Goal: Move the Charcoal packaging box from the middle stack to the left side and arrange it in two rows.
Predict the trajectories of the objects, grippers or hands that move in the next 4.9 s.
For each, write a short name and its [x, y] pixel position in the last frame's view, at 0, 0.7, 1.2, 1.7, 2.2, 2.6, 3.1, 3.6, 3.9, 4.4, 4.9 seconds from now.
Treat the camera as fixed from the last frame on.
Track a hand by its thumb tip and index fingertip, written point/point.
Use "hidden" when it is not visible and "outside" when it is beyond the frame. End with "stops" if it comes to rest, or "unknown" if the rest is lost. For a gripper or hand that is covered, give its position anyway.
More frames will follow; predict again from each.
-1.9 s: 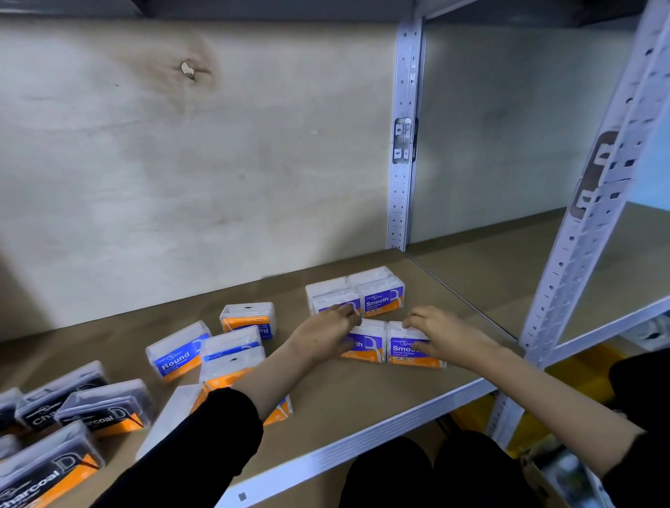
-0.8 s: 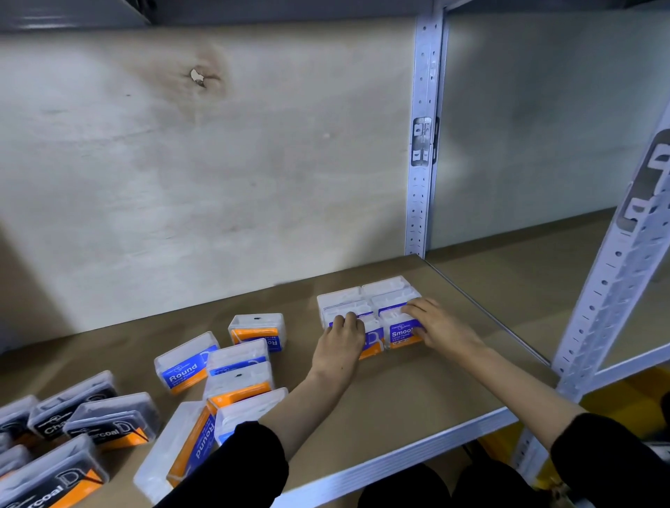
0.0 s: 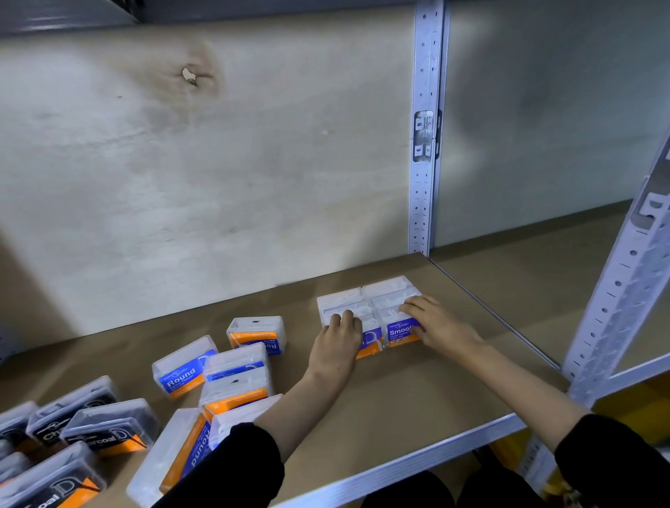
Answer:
left hand: [349, 408]/[347, 361] [353, 337]/[353, 308] [356, 338]/[354, 309] [359, 405]/[363, 366] [371, 337]/[355, 292] [365, 341]/[352, 290] [366, 344]/[351, 292] [346, 343]/[325, 330] [348, 358]/[335, 348] [344, 353]/[332, 348] [346, 353]/[333, 348]
right hand: [408, 321]/[394, 298] [405, 323]/[392, 296] [407, 320]/[398, 294] [421, 371]/[413, 340] [395, 326]/[381, 284] [397, 330]/[377, 281] [397, 332]/[378, 282] [426, 323]/[432, 303] [425, 330]/[433, 317] [421, 324]/[430, 317] [420, 326]/[430, 317]

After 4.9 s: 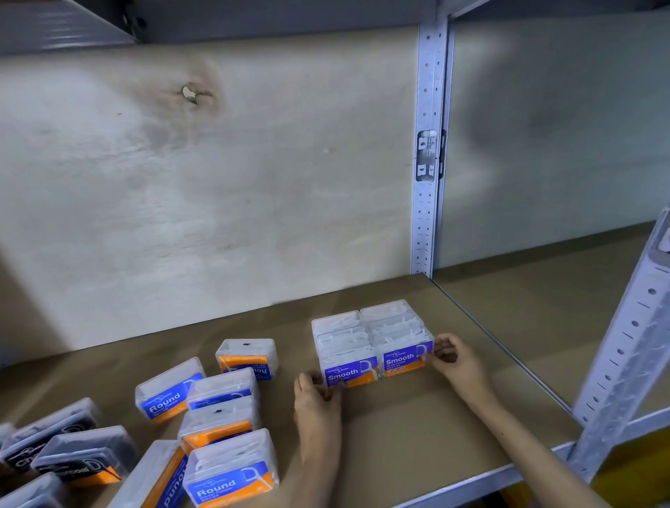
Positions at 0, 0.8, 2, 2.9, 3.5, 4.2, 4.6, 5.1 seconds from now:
blue Round floss pick box: [170, 390] [170, 390] [170, 390] [170, 390] [170, 390] [173, 391] [180, 376] [184, 374]
left hand: [339, 382]/[325, 376] [300, 350]/[300, 338] [318, 334]/[311, 324] [346, 415]/[340, 398] [232, 431]/[232, 410] [150, 395]/[164, 366] [156, 376]/[172, 354] [164, 376]/[176, 356]
right hand: [419, 355]/[430, 347] [436, 313]/[423, 311] [428, 308]/[412, 308] [407, 405]/[405, 393] [278, 403]/[281, 387] [248, 352]/[245, 341] [260, 343]/[250, 330] [228, 353]/[234, 346]

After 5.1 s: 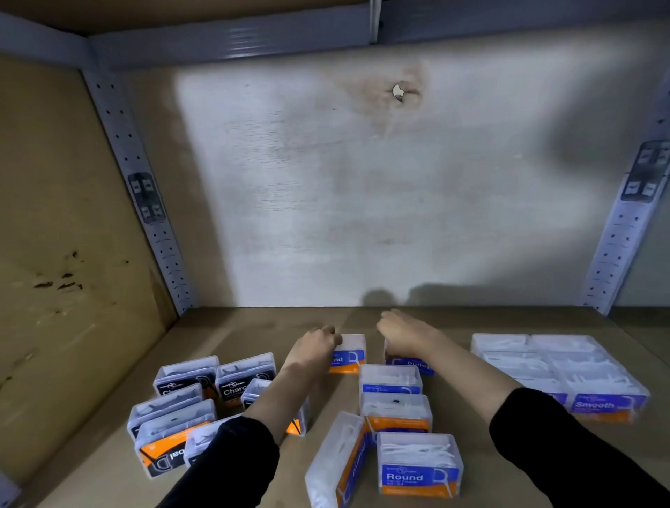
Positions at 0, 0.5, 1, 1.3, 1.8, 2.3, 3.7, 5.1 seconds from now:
blue Round floss pick box: [343, 353] [343, 354] [343, 355] [343, 354] [343, 351] [343, 351] [344, 394] [344, 394]
blue Round floss pick box: [408, 355] [403, 338] [409, 350] [403, 349] [391, 348] [390, 348] [391, 342] [391, 342]
blue Round floss pick box: [390, 380] [390, 380] [390, 380] [390, 380] [390, 380] [390, 380] [410, 374] [412, 366]
blue Round floss pick box: [338, 461] [338, 461] [338, 461] [338, 461] [338, 461] [338, 461] [332, 436] [343, 392]
left hand: [330, 351]/[337, 334] [332, 352]/[339, 332] [332, 352]/[337, 332] [331, 350]/[337, 332] [338, 350]/[342, 328] [336, 352]/[344, 326] [351, 394]/[341, 390] [336, 387]/[334, 360]
right hand: [387, 345]/[388, 339] [421, 346]/[425, 333] [408, 346]/[407, 322] [402, 348]/[393, 329] [394, 346]/[383, 331] [391, 347]/[383, 332] [401, 363]/[404, 351] [403, 363]/[411, 353]

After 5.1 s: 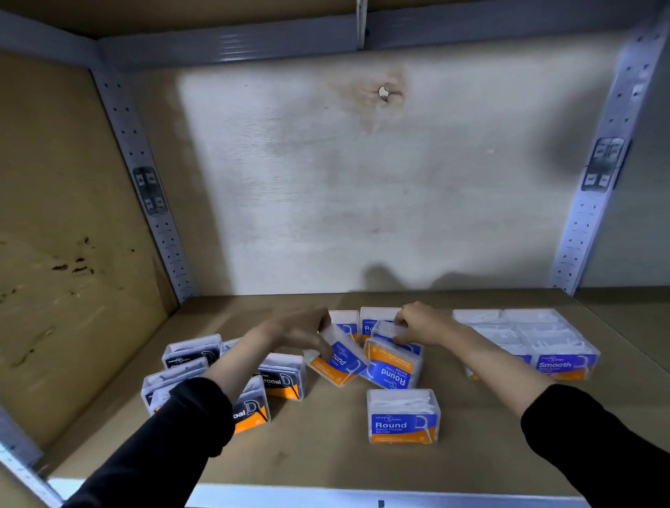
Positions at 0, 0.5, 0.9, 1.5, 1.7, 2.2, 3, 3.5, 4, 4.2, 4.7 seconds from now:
blue Round floss pick box: [398, 338] [397, 341] [397, 341] [397, 340] [397, 343] [393, 342] [384, 334] stops
blue Round floss pick box: [337, 356] [318, 398] [318, 396] [328, 314] [333, 337] [337, 346] stops
left hand: [331, 354]/[328, 332] [341, 378]/[335, 355] [331, 386]/[332, 354] [335, 314]/[334, 287] [337, 337]/[341, 310] [328, 340]/[335, 321] [335, 346]/[338, 304] [336, 346]/[339, 303] [334, 347]/[338, 304] [332, 342]/[338, 303] [330, 338]/[333, 317]
right hand: [390, 336]/[397, 328] [391, 339]/[397, 333] [394, 343]/[398, 334] [396, 342]/[395, 323] [396, 339]/[390, 317] [397, 338]/[386, 319] [384, 344]/[380, 306] [384, 342]/[379, 305] [386, 343]/[380, 305] [389, 337]/[383, 309] [392, 332]/[389, 316]

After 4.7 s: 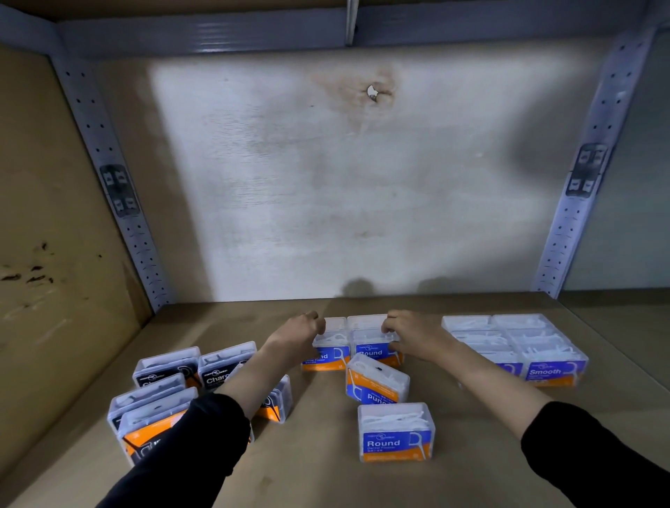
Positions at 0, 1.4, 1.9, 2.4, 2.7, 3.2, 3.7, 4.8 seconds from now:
blue Round floss pick box: [377, 380] [403, 383] [402, 383] [396, 373] [404, 376] [413, 391] [412, 389] [376, 368]
blue Round floss pick box: [396, 433] [340, 426] [335, 423] [339, 428] [339, 430] [339, 430] [340, 414] [319, 369]
left hand: [318, 348]/[321, 326] [377, 428]/[373, 390] [366, 413]/[367, 387] [375, 429]/[374, 394] [375, 431]/[375, 393] [377, 435]/[376, 397] [342, 417]/[346, 378] [307, 365]/[312, 346]
right hand: [382, 341]/[379, 324] [401, 375]/[401, 358] [392, 379]/[394, 353] [394, 359]/[402, 346] [417, 379]/[424, 360] [432, 426]/[431, 378] [407, 394]/[399, 356] [374, 365]/[366, 339]

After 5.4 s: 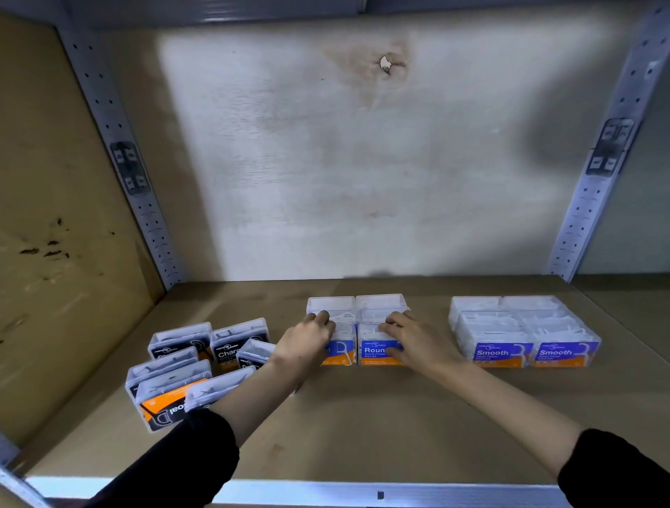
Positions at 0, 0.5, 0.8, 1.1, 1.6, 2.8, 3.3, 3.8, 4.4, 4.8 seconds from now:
black Charcoal floss pick box: [260, 355] [260, 355] [260, 355] [260, 355] [261, 361] [246, 359] stops
left hand: [325, 341]/[327, 320] [330, 322]/[327, 302] [301, 292]/[300, 285] [307, 292]/[303, 293] [288, 326]/[285, 300] [308, 308]/[304, 320] [310, 307]/[306, 317] [333, 347]/[336, 321] [332, 342]/[336, 320] [340, 347]/[341, 302]
right hand: [381, 341]/[373, 314] [383, 326]/[384, 311] [428, 296]/[418, 287] [424, 300]/[415, 293] [420, 300]/[408, 296] [412, 304]/[397, 310] [412, 303]/[397, 308] [386, 365]/[384, 337] [394, 382]/[386, 345] [394, 344]/[387, 306]

